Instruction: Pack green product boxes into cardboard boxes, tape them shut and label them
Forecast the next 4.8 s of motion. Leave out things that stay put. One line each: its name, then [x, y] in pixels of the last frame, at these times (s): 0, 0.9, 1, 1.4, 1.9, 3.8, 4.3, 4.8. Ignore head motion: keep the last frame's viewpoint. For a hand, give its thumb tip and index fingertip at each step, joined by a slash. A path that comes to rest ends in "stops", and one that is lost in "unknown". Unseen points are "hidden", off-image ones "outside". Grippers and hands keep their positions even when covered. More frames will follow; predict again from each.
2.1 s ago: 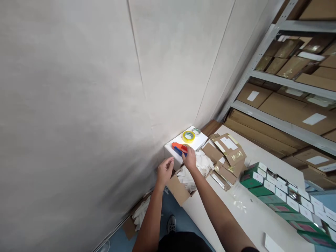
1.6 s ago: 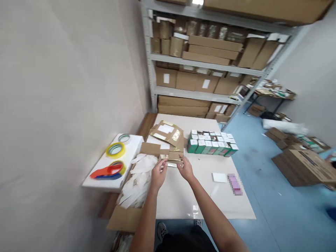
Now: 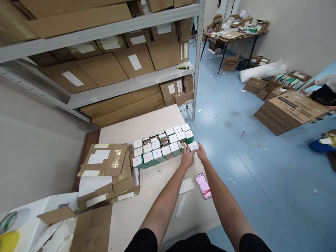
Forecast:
green product box with white top: [193, 148] [163, 186] [155, 195] [147, 219] [151, 218] [147, 220] stops
left hand: [192, 157]/[196, 150] [159, 193]/[158, 184] [150, 203]/[149, 193] [139, 228]/[141, 216] [144, 229]/[146, 220] [142, 225]/[143, 210] [147, 234]/[142, 210] [147, 231]/[143, 210]
right hand: [196, 150]/[198, 142] [167, 190]/[166, 176] [159, 200]/[157, 185] [147, 223]/[150, 211] [154, 220]/[155, 217] [148, 225]/[152, 221] [153, 220]/[154, 218] [147, 225]/[150, 214]

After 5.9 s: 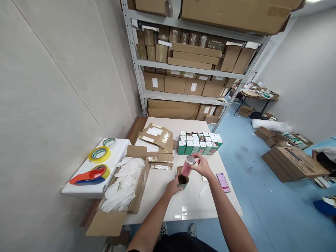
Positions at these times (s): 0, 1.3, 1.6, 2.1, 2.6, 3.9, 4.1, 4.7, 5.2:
green product box with white top: [182, 181] [188, 185] stops
pink bottle with silver cap: [187, 167] [196, 158] [199, 158] [203, 157] [200, 156] [201, 158] [200, 160] [198, 166] [188, 173]
left hand: [183, 189]/[178, 172] [203, 151]/[185, 134] [205, 151]/[186, 134] [209, 151]/[187, 135] [205, 149]/[185, 134] [206, 151]/[193, 136] [205, 153]/[193, 137] [199, 156]/[191, 143] [190, 169]/[185, 156]
right hand: [191, 166]/[191, 158] [195, 166]/[201, 148] [199, 168]/[205, 149] [199, 166]/[210, 149] [200, 167]/[209, 149] [201, 170]/[207, 150] [201, 171]/[207, 150] [197, 178]/[203, 156] [190, 182]/[193, 169]

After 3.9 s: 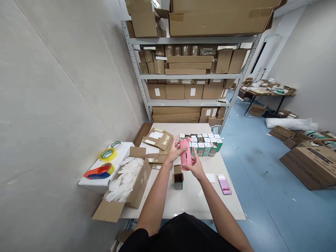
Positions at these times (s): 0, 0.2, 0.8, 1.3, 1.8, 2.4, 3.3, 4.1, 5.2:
green product box with white top: [178, 181] [178, 181] [178, 181] [178, 181] [178, 182] [179, 179] [179, 179] [179, 179] [165, 171]
pink bottle with silver cap: [185, 154] [184, 156] [184, 162] [178, 170] [177, 174] [179, 179] hidden hidden hidden
left hand: [187, 147]/[179, 135] [187, 148]/[179, 135] [183, 152]/[179, 142] [180, 166]/[176, 155] [177, 173]/[174, 162] [181, 183]/[179, 174] [178, 178]/[178, 171] [174, 183]/[178, 177] [164, 173]/[163, 164]
right hand: [183, 165]/[194, 148] [184, 166]/[193, 148] [183, 173]/[192, 154] [183, 180]/[188, 168] [184, 179]/[184, 184] [185, 181]/[184, 183] [180, 185]/[180, 177] [181, 184]/[182, 179] [174, 180]/[176, 169]

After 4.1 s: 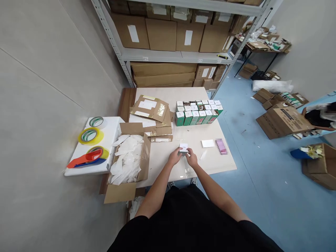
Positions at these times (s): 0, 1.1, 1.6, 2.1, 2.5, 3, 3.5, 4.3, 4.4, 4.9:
orange and blue tape dispenser: [88, 158] [88, 158] [88, 158] [88, 158] [88, 158] [93, 162] [118, 143] [200, 146] [204, 150] [214, 158]
green product box with white top: [183, 149] [168, 144] stops
left hand: [180, 154]/[183, 148] [169, 148]/[166, 139] [228, 169]/[230, 162] unknown
right hand: [187, 154]/[186, 150] [181, 152]/[180, 142] [191, 146]/[189, 136] [174, 145]/[172, 134] [117, 159]/[114, 149] [98, 166]/[96, 164] [121, 151]/[120, 149] [202, 152]/[200, 151] [206, 155]/[204, 154] [214, 160]/[214, 158]

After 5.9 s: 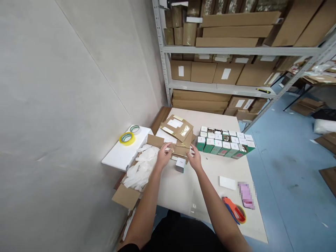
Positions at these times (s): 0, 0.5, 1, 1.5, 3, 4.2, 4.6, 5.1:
brown cardboard box with white labels: [177, 127] [177, 127] [175, 127] [176, 133] [188, 127] [197, 187] stops
left hand: [172, 149]/[172, 143] [161, 132]/[163, 129] [163, 131]/[163, 128] [164, 134]/[162, 131] [171, 125]/[169, 123] [185, 188]/[182, 178] [185, 191]/[184, 182] [185, 193]/[185, 180]
right hand: [187, 152]/[190, 144] [176, 140]/[180, 133] [176, 144]/[177, 136] [180, 148]/[178, 144] [202, 136]/[207, 135] [216, 193]/[216, 183] [209, 194]/[211, 181] [206, 199]/[206, 194]

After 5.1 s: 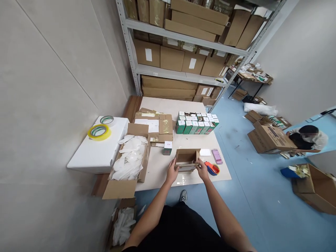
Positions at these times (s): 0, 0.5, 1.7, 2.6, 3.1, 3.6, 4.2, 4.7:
brown cardboard box with white labels: [187, 160] [187, 160] [191, 162] [190, 160] [189, 162] [194, 163] stops
left hand: [179, 166]/[177, 157] [181, 170]/[179, 162] [183, 163]/[176, 153] [190, 164]/[185, 155] [188, 165]/[184, 156] [192, 165]/[189, 157] stops

